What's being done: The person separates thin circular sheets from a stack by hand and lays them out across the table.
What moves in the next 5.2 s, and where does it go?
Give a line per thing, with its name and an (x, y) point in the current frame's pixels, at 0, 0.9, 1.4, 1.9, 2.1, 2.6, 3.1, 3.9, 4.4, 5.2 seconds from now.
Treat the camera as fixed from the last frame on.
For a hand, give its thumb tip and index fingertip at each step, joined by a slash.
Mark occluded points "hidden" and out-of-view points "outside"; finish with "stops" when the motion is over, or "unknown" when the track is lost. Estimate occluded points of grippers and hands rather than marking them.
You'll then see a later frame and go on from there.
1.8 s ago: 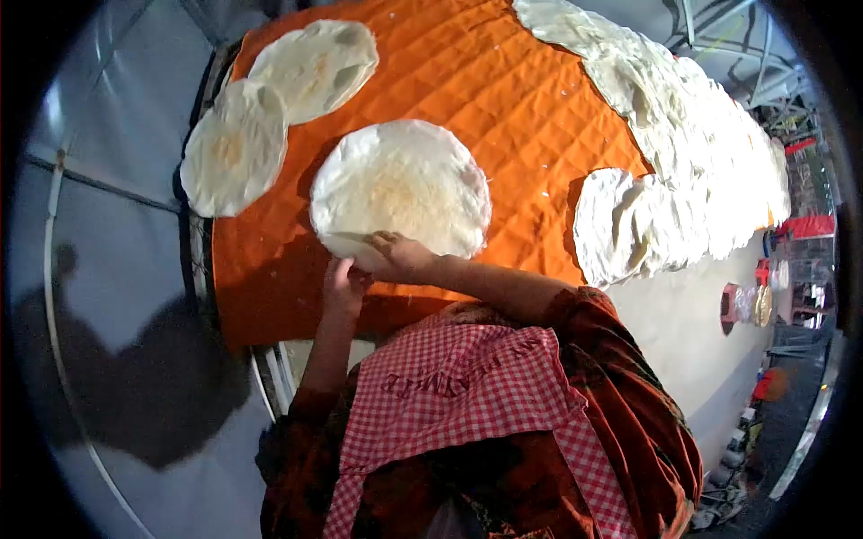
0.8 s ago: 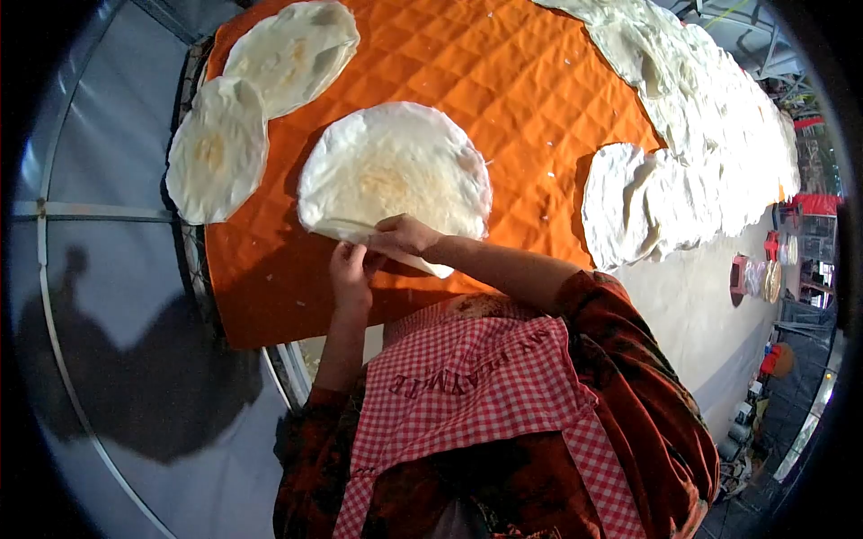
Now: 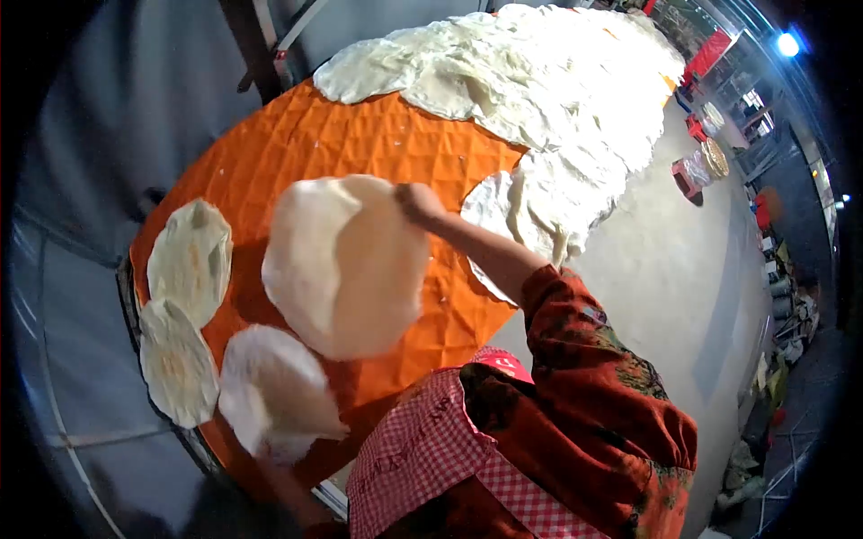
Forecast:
thin round dough sheet: (345, 265) (473, 145) (473, 145) hidden hidden hidden hidden hidden hidden hidden
thin round dough sheet: (276, 391) (280, 355) (349, 192) (379, 120) (368, 118) (368, 118) (368, 118) (368, 118) (368, 118) hidden
thin round dough sheet: (190, 260) (190, 260) (190, 260) (190, 260) (190, 260) (165, 242) (248, 334) (265, 318) (323, 228) (262, 154)
thin round dough sheet: hidden hidden hidden hidden hidden hidden hidden (264, 390) (243, 398) (223, 410)
left hand: (268, 438)/(272, 434) (239, 347)/(238, 338) (278, 298)/(269, 294) (286, 321)/(276, 313) (284, 322)/(275, 314) (283, 330)/(274, 321) (237, 387)/(247, 357) (282, 375)/(279, 364) (259, 459)/(260, 447) (281, 455)/(276, 446)
right hand: (395, 199)/(396, 205) (388, 241)/(377, 206) (375, 145)/(376, 146) (382, 75)/(383, 63) (255, 200)/(256, 205) (134, 216)/(135, 209) (273, 392)/(252, 364) (290, 348)/(289, 346) (326, 169)/(333, 173) (283, 328)/(273, 326)

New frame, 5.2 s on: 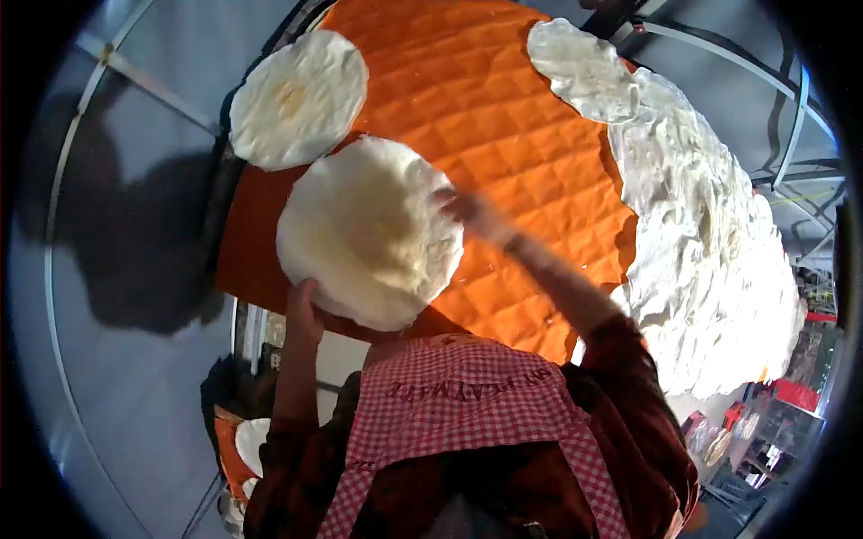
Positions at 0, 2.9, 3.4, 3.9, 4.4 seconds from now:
thin round dough sheet: (369, 233) (602, 217) stops
thin round dough sheet: hidden (347, 245) (448, 262) (534, 308) (555, 300)
left hand: (311, 282)/(311, 267) (315, 273)/(320, 256) (267, 255)/(275, 248) (305, 254)/(299, 248) (303, 254)/(295, 247)
right hand: (456, 205)/(443, 189) (354, 319)/(370, 258) (508, 359)/(513, 321) (556, 249)/(562, 236) (328, 111)/(334, 116)

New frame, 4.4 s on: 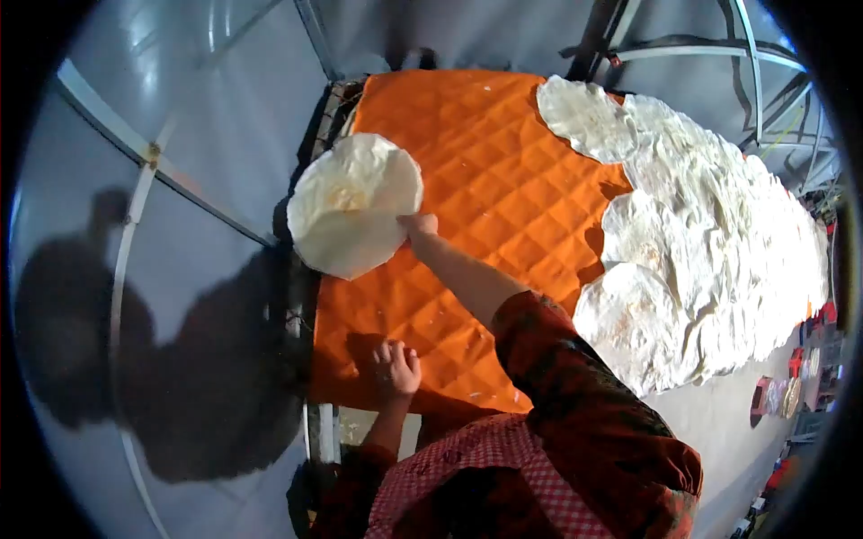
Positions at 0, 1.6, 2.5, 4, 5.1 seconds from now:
thin round dough sheet: (353, 205) (357, 226) (610, 193) hidden hidden
thin round dough sheet: hidden (361, 297) (377, 282) hidden hidden
left hand: (412, 351)/(402, 346) (355, 341)/(349, 331) (351, 340)/(359, 320) outside outside/(345, 535)
right hand: (398, 213)/(403, 217) (389, 183)/(395, 186) (410, 300)/(407, 287) (405, 522)/(410, 519) outside

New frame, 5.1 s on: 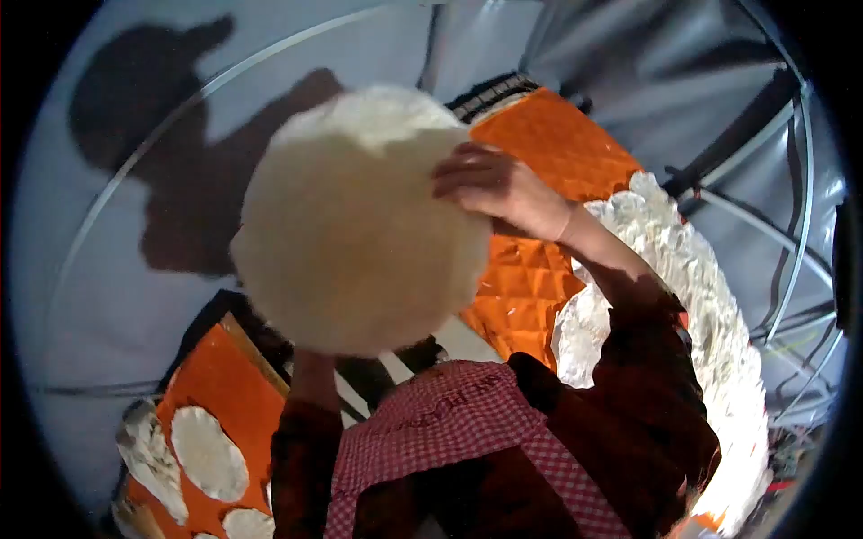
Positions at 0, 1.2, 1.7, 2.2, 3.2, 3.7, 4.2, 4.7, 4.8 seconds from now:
thin round dough sheet: (361, 222) (460, 204) (461, 202) (460, 207) (483, 219) (477, 204) (474, 209) (476, 220) (476, 225)
left hand: (295, 281)/(329, 257) (423, 202)/(433, 211) (430, 209)/(433, 212) (427, 211)/(429, 217) (379, 215)/(382, 214) (423, 157)/(435, 162) (417, 141)/(460, 163) (431, 219)/(435, 222) (426, 230)/(430, 231)
right hand: (466, 211)/(448, 199) (425, 225)/(438, 212) (435, 219)/(438, 220) (434, 232)/(435, 225) (533, 226)/(531, 231) (477, 212)/(478, 218) (479, 221)/(478, 226) (447, 234)/(446, 240) (446, 236)/(447, 238)

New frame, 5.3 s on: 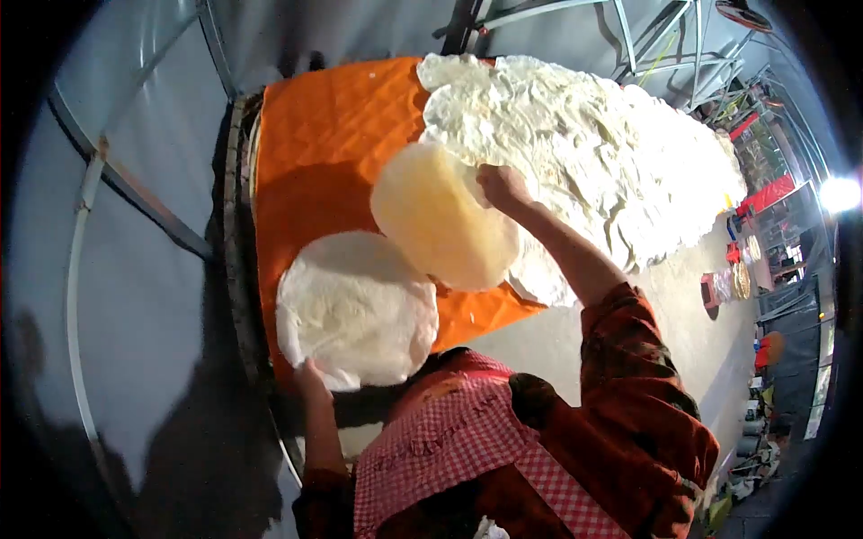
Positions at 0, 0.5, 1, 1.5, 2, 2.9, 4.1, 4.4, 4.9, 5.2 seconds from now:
thin round dough sheet: (445, 216) (372, 84) (389, 84) stops
thin round dough sheet: (357, 310) (345, 321) (356, 311) (357, 285) (333, 273) (414, 226) (547, 253) (547, 253) hidden hidden
thin round dough sheet: hidden hidden hidden hidden hidden (332, 356) (456, 142) (485, 168) (484, 188) (484, 188)
left hand: (312, 359)/(315, 356) (303, 364)/(284, 349) (328, 353)/(325, 349) (307, 346)/(324, 338) (319, 330)/(337, 297) (302, 399)/(303, 396) (371, 419)/(355, 410) (446, 465)/(443, 463) (534, 453)/(525, 456) (570, 470)/(566, 468)
right hand: (478, 184)/(479, 187) (453, 46)/(457, 48) (359, 368)/(337, 335) (347, 301)/(342, 294) (366, 325)/(360, 319) (433, 178)/(433, 177) (522, 144)/(521, 150) (530, 185)/(540, 178) (457, 443)/(453, 440) (503, 509)/(494, 508)

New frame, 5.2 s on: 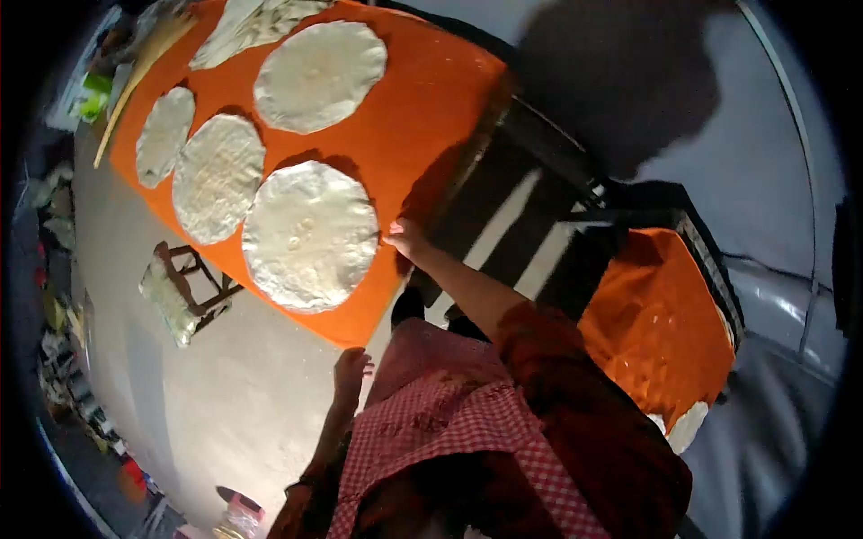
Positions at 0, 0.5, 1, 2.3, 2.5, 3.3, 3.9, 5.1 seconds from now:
thin round dough sheet: (310, 236) (262, 234) (301, 236) (539, 204) (757, 304) (710, 408) (705, 428) hidden
thin round dough sheet: hidden hidden hidden hidden hidden (673, 332) (699, 349) (661, 412)
left hand: (365, 357)/(366, 351) (265, 312)/(284, 295) (281, 286)/(295, 260) (512, 234)/(525, 216) (714, 274)/(728, 265) (680, 290)/(676, 290) (698, 330)/(700, 328) (640, 214)/(641, 211)
right hand: (382, 241)/(389, 233) (258, 216)/(251, 213) (318, 291)/(299, 262) (566, 239)/(564, 210) (747, 322)/(759, 301) (702, 440)/(700, 438) (689, 322)/(693, 321) (678, 445)/(676, 446)

